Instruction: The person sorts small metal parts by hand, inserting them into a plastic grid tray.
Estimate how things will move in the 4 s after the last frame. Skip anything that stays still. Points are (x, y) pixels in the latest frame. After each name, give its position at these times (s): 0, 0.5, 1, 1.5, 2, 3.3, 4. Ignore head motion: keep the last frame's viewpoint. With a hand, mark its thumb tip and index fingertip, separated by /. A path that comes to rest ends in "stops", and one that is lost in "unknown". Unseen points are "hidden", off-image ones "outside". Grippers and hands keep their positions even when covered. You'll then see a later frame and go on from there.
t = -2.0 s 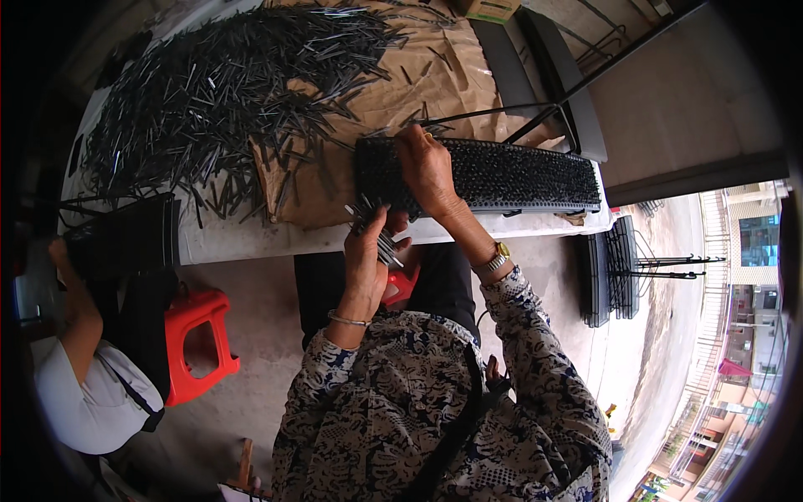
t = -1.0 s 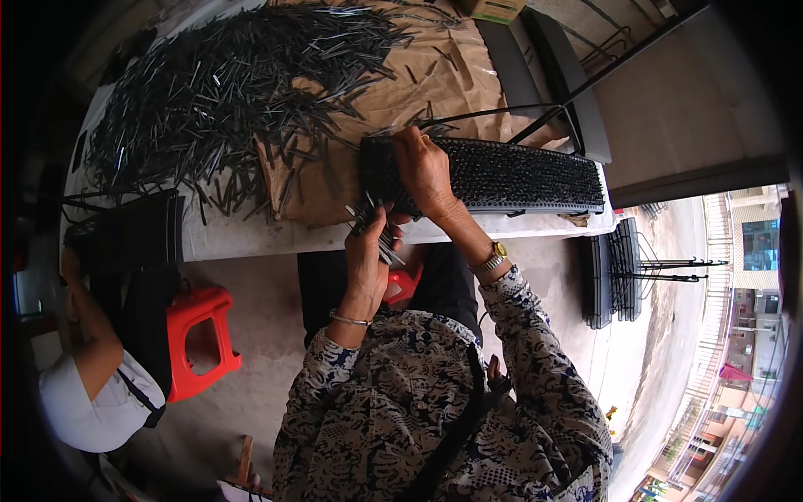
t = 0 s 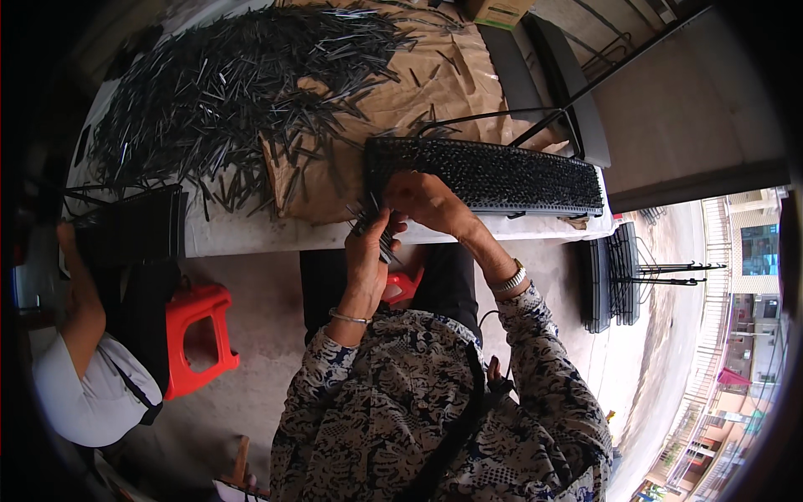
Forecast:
bundle of thin metal strips: (373, 226) (372, 227) (373, 224) (373, 223) (365, 220) (306, 174) (308, 186)
left hand: (384, 207)/(387, 206) (385, 207)/(395, 212) (387, 209)/(396, 214) (386, 208)/(392, 208) (375, 199)/(381, 205) (316, 160)/(311, 158) (302, 162)/(312, 165)
right hand: (391, 197)/(392, 197) (396, 145)/(400, 141) (391, 162)/(390, 154) (393, 191)/(392, 191) (397, 220)/(389, 207) (400, 148)/(399, 142) (388, 159)/(386, 150)

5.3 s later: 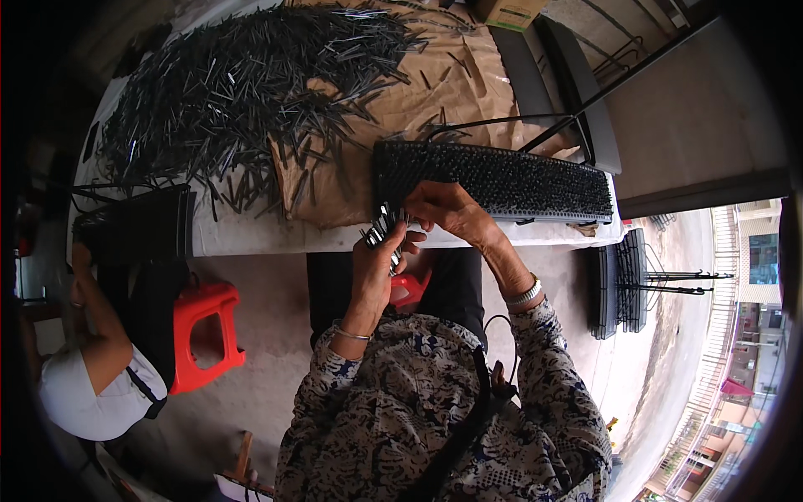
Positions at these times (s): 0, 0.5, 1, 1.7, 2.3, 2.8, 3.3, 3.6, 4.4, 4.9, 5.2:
bundle of thin metal strips: (385, 235) (384, 234) (380, 234) (384, 234) (403, 237) (407, 241) (405, 240) (397, 237) (401, 232) stops
left hand: (403, 221)/(410, 225) (403, 224)/(409, 228) (401, 222)/(409, 229) (401, 219)/(407, 221) (412, 225)/(421, 224) (415, 227)/(425, 227) (416, 226)/(426, 228) (409, 225)/(416, 228) stops
right hand: (411, 209)/(409, 211) (411, 215)/(410, 216) (409, 215)/(408, 215) (435, 168)/(437, 167) (424, 152)/(428, 148) (421, 156)/(421, 146) (415, 163)/(408, 155) (416, 159)/(416, 153) (422, 213)/(419, 211) (424, 212)/(422, 213) (426, 207)/(423, 206)

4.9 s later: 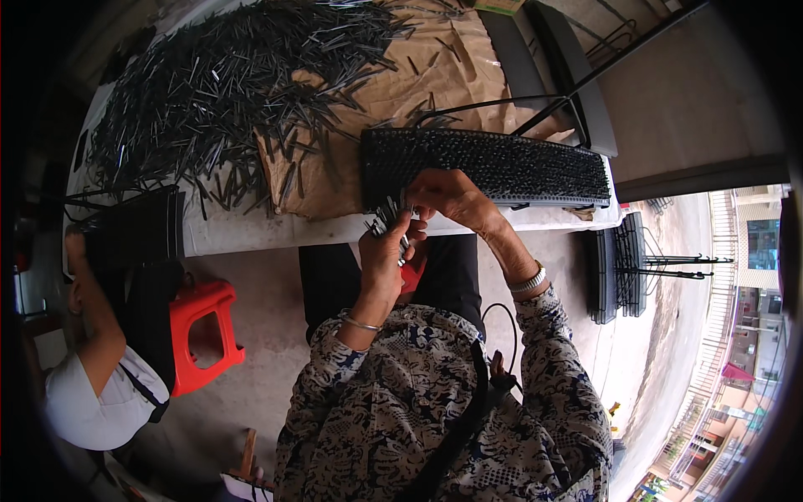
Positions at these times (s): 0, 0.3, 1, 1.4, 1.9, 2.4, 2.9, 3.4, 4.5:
right hand: (413, 199)/(411, 201) (415, 194)/(412, 193) (426, 138)/(431, 130) (425, 144)/(431, 134) (420, 148)/(420, 141) (419, 148)/(418, 140) (409, 201)/(409, 196) (423, 185)/(422, 184) (423, 178)/(421, 176)

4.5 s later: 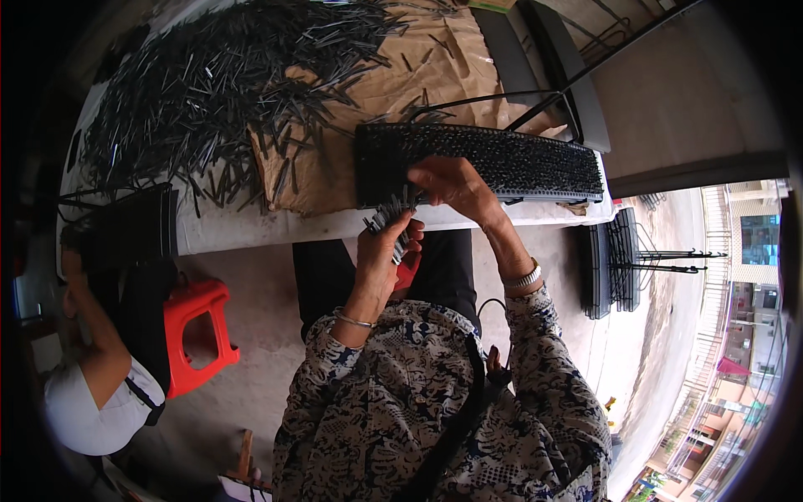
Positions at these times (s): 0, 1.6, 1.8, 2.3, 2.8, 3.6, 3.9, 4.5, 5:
right hand: (419, 173)/(417, 171) (430, 150)/(431, 146) (429, 152)/(430, 144) (417, 147)/(421, 142) (424, 137)/(429, 131) (423, 181)/(423, 179) (431, 140)/(436, 138) (417, 178)/(416, 175) (415, 148)/(417, 140)

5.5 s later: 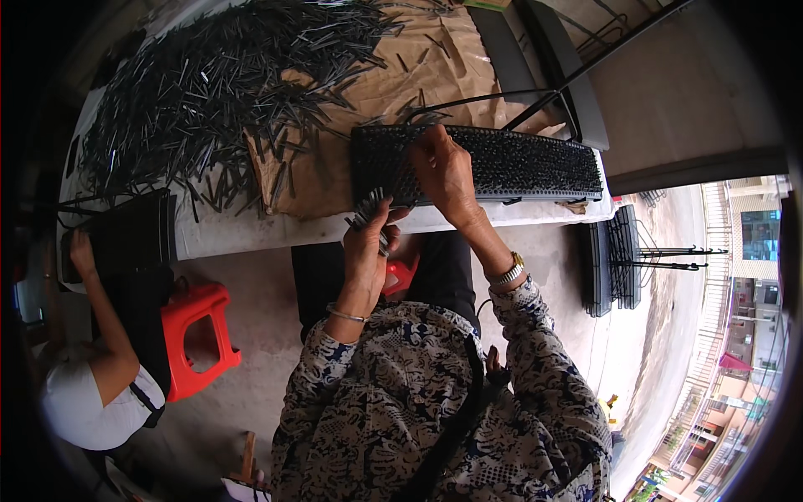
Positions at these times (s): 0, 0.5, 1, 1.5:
right hand: (417, 147)/(422, 144) (394, 180)/(394, 173) (403, 145)/(407, 140) (394, 186)/(393, 177)

